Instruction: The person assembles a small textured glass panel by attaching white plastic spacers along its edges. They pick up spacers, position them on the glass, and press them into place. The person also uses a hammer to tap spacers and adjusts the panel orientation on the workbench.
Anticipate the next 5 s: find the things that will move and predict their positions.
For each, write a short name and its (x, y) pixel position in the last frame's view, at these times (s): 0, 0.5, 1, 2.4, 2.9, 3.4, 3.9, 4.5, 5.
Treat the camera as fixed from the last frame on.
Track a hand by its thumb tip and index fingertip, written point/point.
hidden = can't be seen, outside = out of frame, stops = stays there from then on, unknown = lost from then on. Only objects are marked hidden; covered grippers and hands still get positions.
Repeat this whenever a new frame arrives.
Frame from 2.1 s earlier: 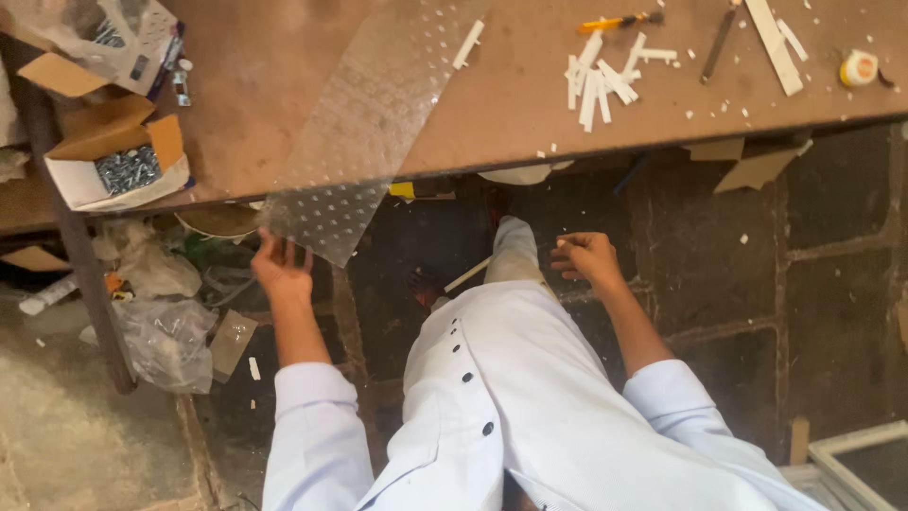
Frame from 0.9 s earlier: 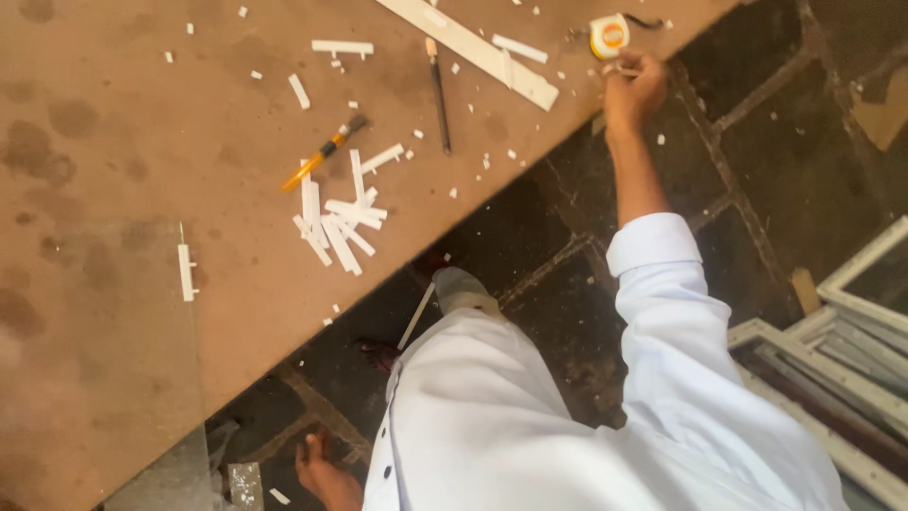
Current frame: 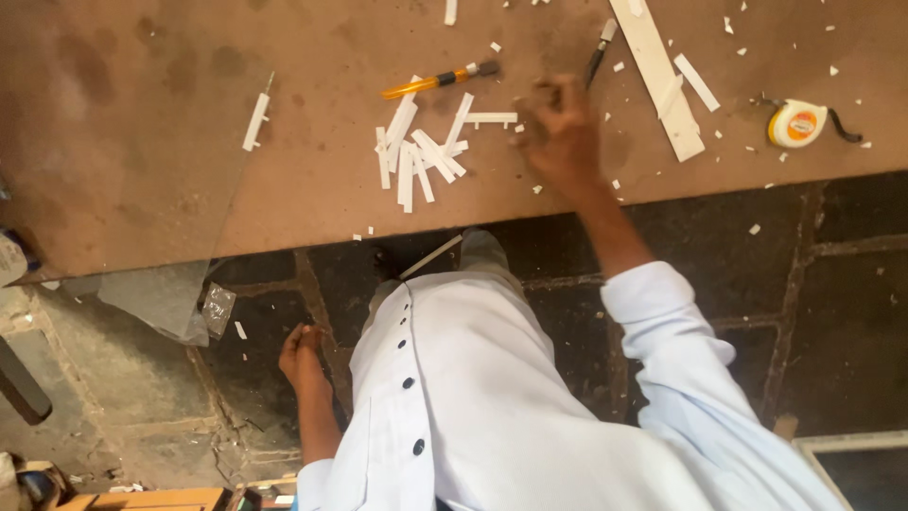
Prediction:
textured glass panel: (177, 202) (177, 202) (177, 202) (186, 235) (165, 255) (164, 249) (159, 248) (165, 250) (155, 252)
white plastic spacer with pegs: (491, 118) (537, 106) (384, 239) (256, 306) (254, 296) (253, 273) (257, 264) (265, 261) (260, 254)
left hand: (309, 329)/(306, 323) (316, 340)/(316, 334) (217, 332)/(224, 326) (229, 297)/(232, 291) (212, 308)/(219, 301) (214, 308)/(221, 302) (217, 312)/(225, 307) (223, 312)/(230, 308) (213, 313)/(222, 310)
right hand: (517, 132)/(522, 105) (569, 107)/(569, 95) (441, 210)/(445, 195) (291, 276)/(293, 271) (284, 264)/(283, 254) (283, 239)/(282, 233) (286, 231)/(284, 224) (293, 223)/(289, 221) (290, 224)/(283, 213)

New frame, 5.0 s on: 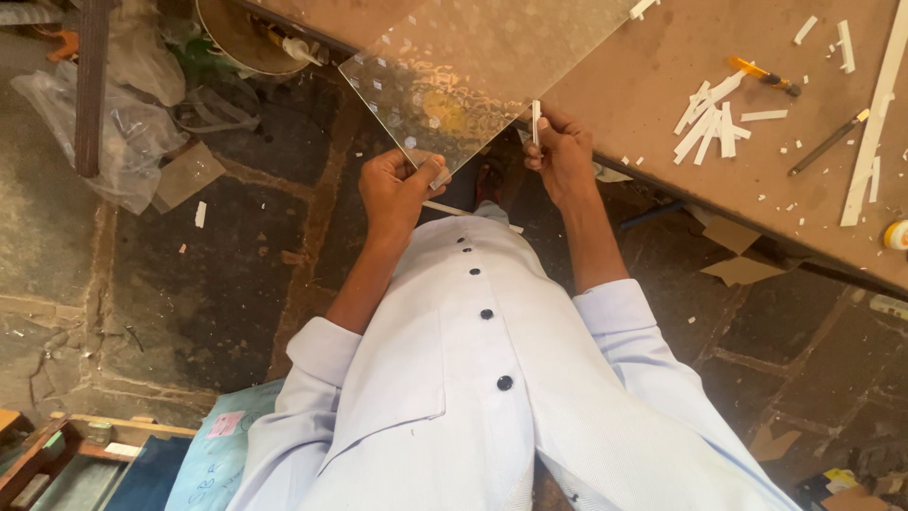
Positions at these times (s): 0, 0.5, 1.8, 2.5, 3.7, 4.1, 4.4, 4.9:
textured glass panel: (485, 57) (489, 54) (486, 48) (467, 31) (465, 28) (456, 29) stops
white plastic spacer with pegs: (536, 125) (541, 122) (544, 108) (534, 67) (598, 61) (604, 66) (591, 60) (605, 111)
left hand: (437, 158)/(438, 161) (441, 162)/(442, 165) (449, 184)/(448, 193) (453, 185)/(452, 191) (426, 159)/(407, 156) (382, 182)/(341, 149) (343, 178)/(334, 150) (368, 220)/(385, 203)
right hand: (538, 118)/(528, 104) (545, 112)/(534, 103) (544, 78)/(541, 77) (543, 21)/(530, 26) (596, 55)/(598, 55) (604, 51)/(606, 50) (592, 41)/(594, 40) (611, 86)/(609, 85)

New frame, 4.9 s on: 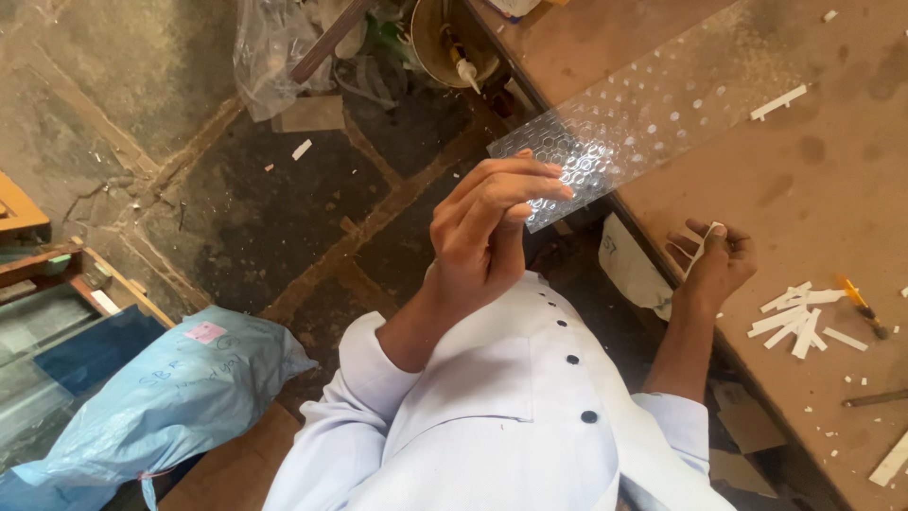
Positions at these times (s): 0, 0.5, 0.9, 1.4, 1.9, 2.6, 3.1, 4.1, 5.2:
textured glass panel: (641, 114) (641, 114) (641, 114) (659, 96) (721, 88) (858, 88) (846, 97) (812, 100) (689, 128)
white plastic spacer with pegs: (704, 244) (713, 240) (662, 243) (653, 224) (634, 202) (637, 210) (637, 207) (631, 220) (585, 287)
left hand: (530, 195)/(544, 192) (455, 188)/(453, 116) (481, 200)/(452, 185) (493, 173)/(493, 174) (500, 182)/(500, 182) (541, 189)/(543, 187) (555, 197)/(558, 188) (566, 195)/(567, 181) (583, 194)/(591, 177)
right hand: (720, 226)/(718, 225) (722, 228)/(724, 226) (681, 223)/(677, 222) (678, 213)/(675, 213) (652, 197)/(651, 192) (660, 201)/(655, 188) (660, 198)/(660, 181) (657, 211)/(658, 199) (611, 275)/(615, 262)

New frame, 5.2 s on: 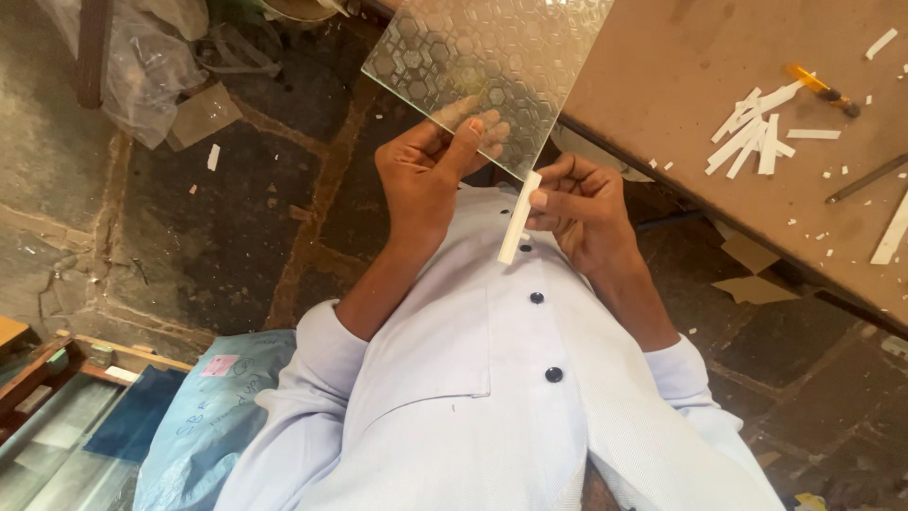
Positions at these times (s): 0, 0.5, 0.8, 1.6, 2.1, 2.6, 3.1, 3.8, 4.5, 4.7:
textured glass panel: (504, 43) (500, 59) (502, 60) (504, 64) (505, 69) (503, 72) (504, 72) (503, 73) (504, 68) (504, 62)
white plastic spacer with pegs: (519, 217) (521, 230) (524, 232) (530, 235) (535, 238) (533, 239) (535, 240) (540, 217) (552, 169) (552, 162)
left hand: (472, 124)/(477, 98) (477, 131)/(479, 105) (479, 132)/(479, 108) (490, 133)/(490, 109) (496, 136)/(495, 111) (496, 137)/(498, 113) (496, 138)/(495, 113) (496, 146)/(496, 125) (489, 147)/(491, 126) (486, 146)/(488, 125)
right hand: (540, 195)/(540, 178) (540, 205)/(541, 188) (543, 208)/(544, 191) (550, 211)/(552, 197) (552, 212)/(559, 199) (550, 212)/(556, 198) (551, 213)/(556, 201) (556, 191)/(557, 179) (570, 146)/(608, 147) (571, 138)/(607, 140)

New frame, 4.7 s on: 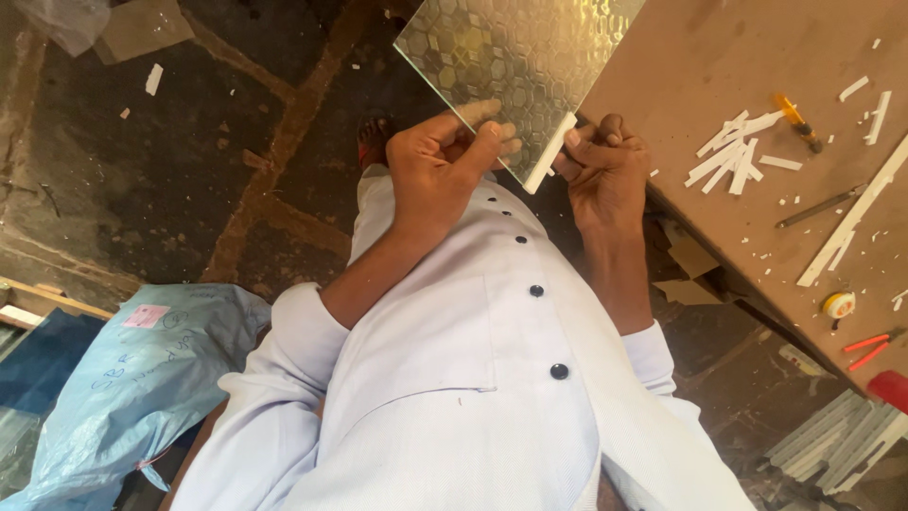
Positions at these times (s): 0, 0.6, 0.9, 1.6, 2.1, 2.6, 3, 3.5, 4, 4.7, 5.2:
textured glass panel: (528, 40) (509, 15) (500, 19) (498, 23) (496, 18) outside outside outside outside outside outside
white plastic spacer with pegs: (550, 153) (537, 134) (527, 134) (532, 130) (551, 104) (548, 74) (546, 21) (545, 29) (578, 43) (635, 30) (588, 89)
left hand: (494, 128)/(497, 105) (470, 118)/(477, 103) (493, 128)/(495, 130) (494, 120)/(498, 117) (496, 120)/(502, 115) (481, 119)/(485, 113) (465, 117)/(465, 130) (461, 129)/(465, 128) (497, 140)/(501, 142) (522, 142)/(515, 146) (568, 11)/outside
right hand: (573, 132)/(609, 140) (557, 113)/(579, 110) (548, 112)/(557, 102) (535, 127)/(536, 126) (553, 93)/(561, 98) (554, 64)/(564, 64) (551, 8)/(561, 10) (544, 18)/(548, 18) (578, 32)/(582, 33) (631, 22)/(638, 22) (584, 83)/(588, 81)

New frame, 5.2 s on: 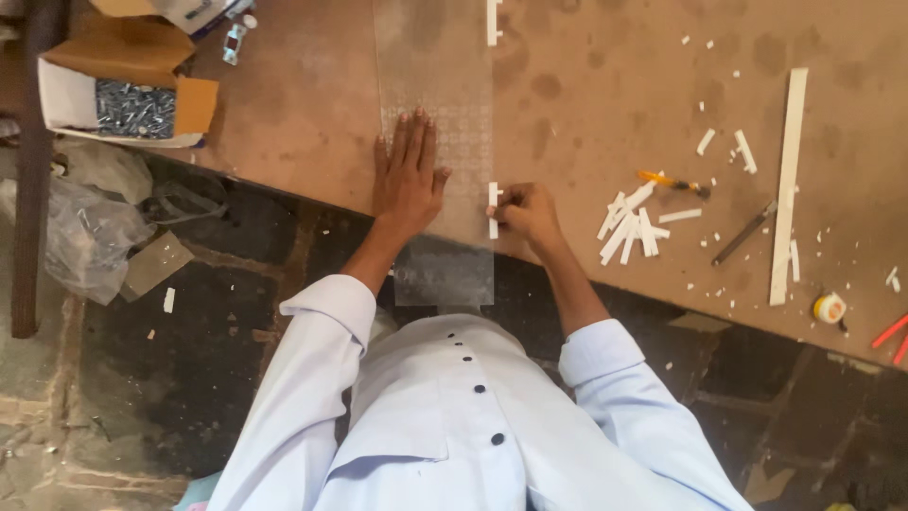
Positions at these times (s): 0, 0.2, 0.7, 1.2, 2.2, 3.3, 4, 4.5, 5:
textured glass panel: (436, 128) (446, 151) (449, 212) (444, 216) (437, 209) (403, 199) (410, 201) (423, 198) (453, 161)
white plastic spacer with pegs: (494, 210) (488, 239) (432, 295) (418, 296) (440, 272) (402, 267) (398, 266) (406, 262) (470, 216)
left hand: (448, 169)/(430, 119) (452, 186)/(443, 135) (448, 223)/(458, 180) (462, 214)/(484, 178) (462, 218)/(483, 186) (451, 202)/(480, 180) (445, 207)/(473, 188) (455, 203)/(486, 181) (267, 252)/(234, 216)
right hand: (489, 208)/(492, 204) (483, 238)/(486, 236) (429, 287)/(431, 288) (419, 289)/(423, 289) (443, 268)/(446, 272) (404, 263)/(406, 263) (402, 261)/(404, 267) (410, 255)/(413, 257) (472, 206)/(475, 211)

